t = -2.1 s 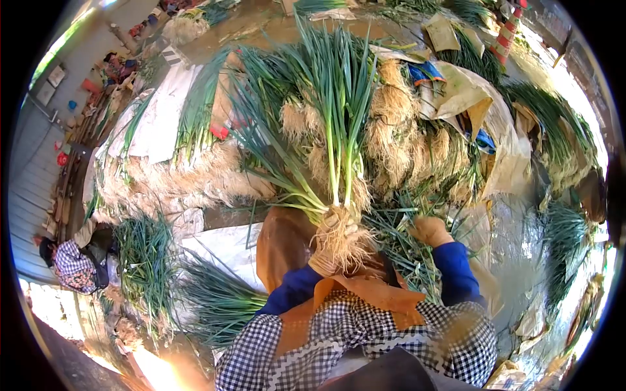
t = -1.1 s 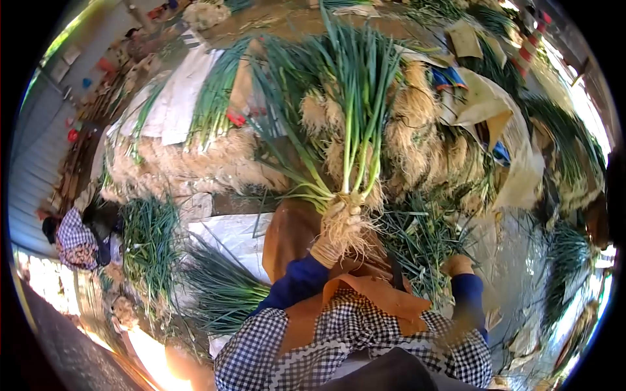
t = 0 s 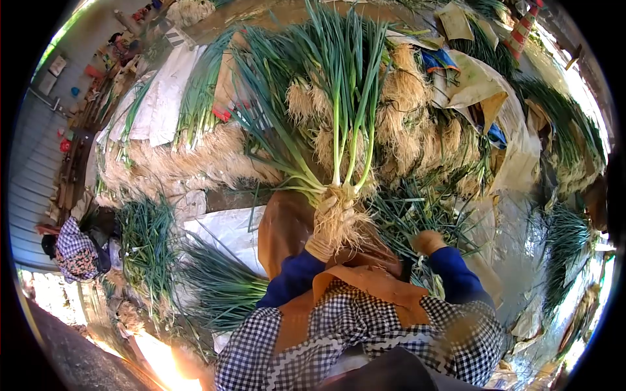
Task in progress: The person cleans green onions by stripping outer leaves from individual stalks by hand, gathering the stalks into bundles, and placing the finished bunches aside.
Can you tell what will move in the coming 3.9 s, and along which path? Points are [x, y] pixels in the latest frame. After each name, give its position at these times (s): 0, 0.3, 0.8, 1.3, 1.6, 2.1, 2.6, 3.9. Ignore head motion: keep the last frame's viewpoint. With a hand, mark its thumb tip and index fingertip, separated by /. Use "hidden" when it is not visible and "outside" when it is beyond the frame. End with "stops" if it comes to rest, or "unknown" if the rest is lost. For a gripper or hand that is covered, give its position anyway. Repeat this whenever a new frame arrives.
bunch of green onions: [337, 152] [342, 156] [337, 154] [293, 133] [326, 155] [336, 154] [333, 151] [342, 158]
left hand: [335, 198]/[349, 193] [346, 203]/[352, 195] [337, 200]/[347, 194] [282, 177]/[293, 172] [334, 210]/[345, 197] [348, 210]/[356, 200] [333, 204]/[345, 192] [342, 219]/[356, 209]
right hand: [413, 243]/[413, 240] [362, 209]/[363, 192] [384, 199]/[384, 188] [378, 175]/[375, 160] [386, 165]/[389, 163] [363, 148]/[348, 148] [420, 224]/[424, 220] [358, 154]/[370, 157]

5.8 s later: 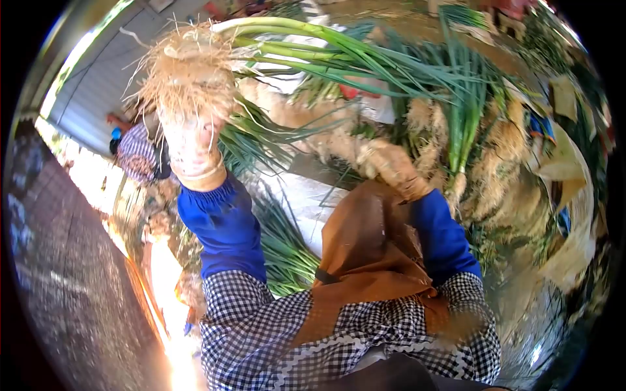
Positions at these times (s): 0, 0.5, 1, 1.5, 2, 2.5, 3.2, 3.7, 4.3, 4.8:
bunch of green onions: [293, 54] [109, 183] [276, 252] [286, 250] [284, 237] stops
bunch of green onions: hidden hidden hidden hidden hidden hidden hidden hidden [471, 128] [458, 156]
left hand: [213, 75]/[222, 63] [201, 169]/[202, 161] [318, 265]/[318, 263] [337, 273]/[334, 270] [311, 284]/[311, 286] [265, 282]/[266, 279] [308, 283]/[305, 281] [281, 303]/[282, 301] [329, 219]/[331, 214] [446, 222]/[450, 221]
right hand: [371, 162]/[365, 153] [401, 160]/[399, 164] [448, 215]/[442, 208] [460, 221]/[454, 212] [449, 229]/[444, 222] [463, 232]/[459, 225] [473, 234]/[467, 225] [459, 234]/[449, 225] [468, 149]/[466, 150] [460, 184]/[461, 197]

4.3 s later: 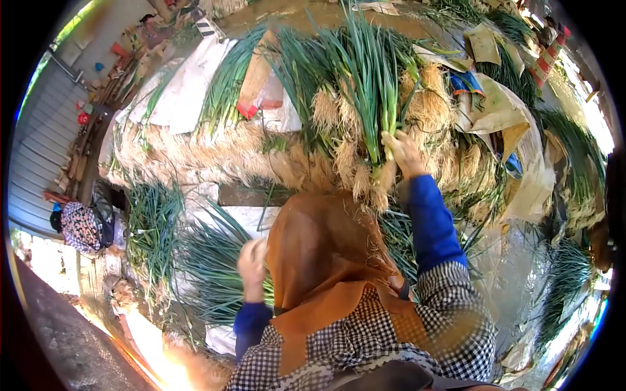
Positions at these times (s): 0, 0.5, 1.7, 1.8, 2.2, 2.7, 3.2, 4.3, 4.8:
bunch of green onions: [385, 112] [379, 145] [378, 159] [381, 160] [377, 161] [373, 172] [373, 167] [377, 170] [332, 143]
left hand: [266, 250]/[267, 244] [386, 213]/[390, 211] [371, 203]/[377, 201] [375, 206]/[378, 202] [369, 210]/[369, 200] [371, 217]/[375, 214] [369, 216]/[369, 207] [366, 224]/[390, 221] [318, 193]/[342, 193]
right hand: [387, 135]/[385, 136] [388, 173]/[394, 185] [424, 240]/[434, 243] [414, 220]/[423, 221] [372, 229]/[373, 228] [375, 183]/[383, 189] [410, 214]/[418, 207] [399, 230]/[402, 216] [389, 184]/[398, 181]

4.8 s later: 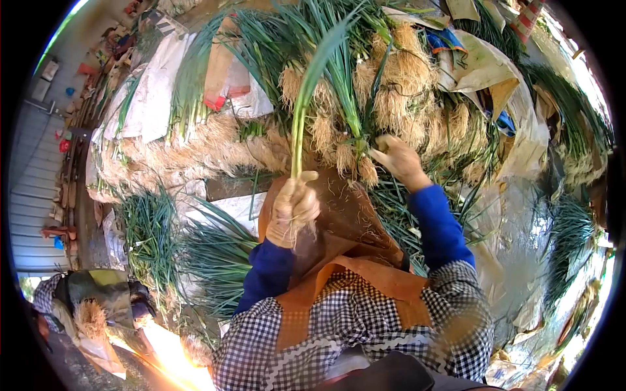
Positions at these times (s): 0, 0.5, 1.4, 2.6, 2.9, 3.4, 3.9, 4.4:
bunch of green onions: [300, 122] [340, 133] [333, 135] [336, 143] [322, 129] [327, 135] [306, 131] [293, 125]
left hand: [293, 178]/[319, 174] [364, 187]/[366, 175] [339, 186]/[344, 182] [341, 189]/[343, 183] [323, 172]/[327, 169] [331, 182]/[343, 179] [318, 183]/[329, 180] [325, 185]/[331, 171]
right hand: [372, 156]/[382, 150] [364, 144]/[366, 140] [367, 158]/[361, 153] [373, 198]/[369, 206] [432, 237]/[433, 237] [372, 196]/[375, 200] [360, 148]/[356, 149] [349, 112]/[352, 115]

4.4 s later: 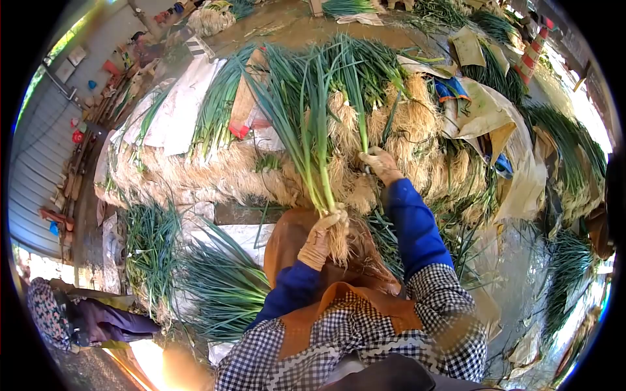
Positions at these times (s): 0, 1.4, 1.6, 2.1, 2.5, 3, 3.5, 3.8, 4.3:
bunch of green onions: [313, 161] [338, 188] [334, 186] [319, 178] [214, 123] [329, 201] [332, 199] stops
left hand: [337, 218]/[342, 206] [361, 234]/[369, 229] [352, 236]/[363, 231] [338, 232]/[348, 225] [238, 154]/[249, 133] [376, 238]/[380, 233] [367, 232]/[372, 226] [365, 232]/[375, 227] [356, 225]/[371, 224]
right hand: [361, 155]/[364, 158] [395, 229]/[388, 224] [367, 181]/[355, 186] [362, 174]/[354, 179] [410, 115]/[421, 114] [370, 202]/[387, 204] [430, 243]/[439, 242] [378, 181]/[360, 188] [413, 223]/[412, 223]

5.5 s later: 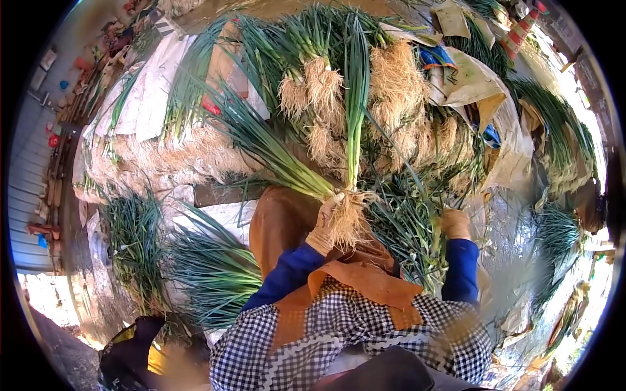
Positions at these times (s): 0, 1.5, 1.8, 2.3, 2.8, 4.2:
bunch of green onions: [311, 174] [311, 175] [262, 138] [286, 139] [315, 170] [314, 173]
left hand: [341, 195]/[354, 190] [341, 206]/[355, 193] [274, 176]/[287, 157] [334, 178]/[340, 159] [360, 203]/[367, 198] [362, 200]/[362, 190]
right hand: [435, 209]/[440, 211] [404, 195]/[410, 180] [363, 211]/[360, 211] [354, 80]/[366, 77] [376, 194]/[373, 186] [395, 216]/[391, 215]

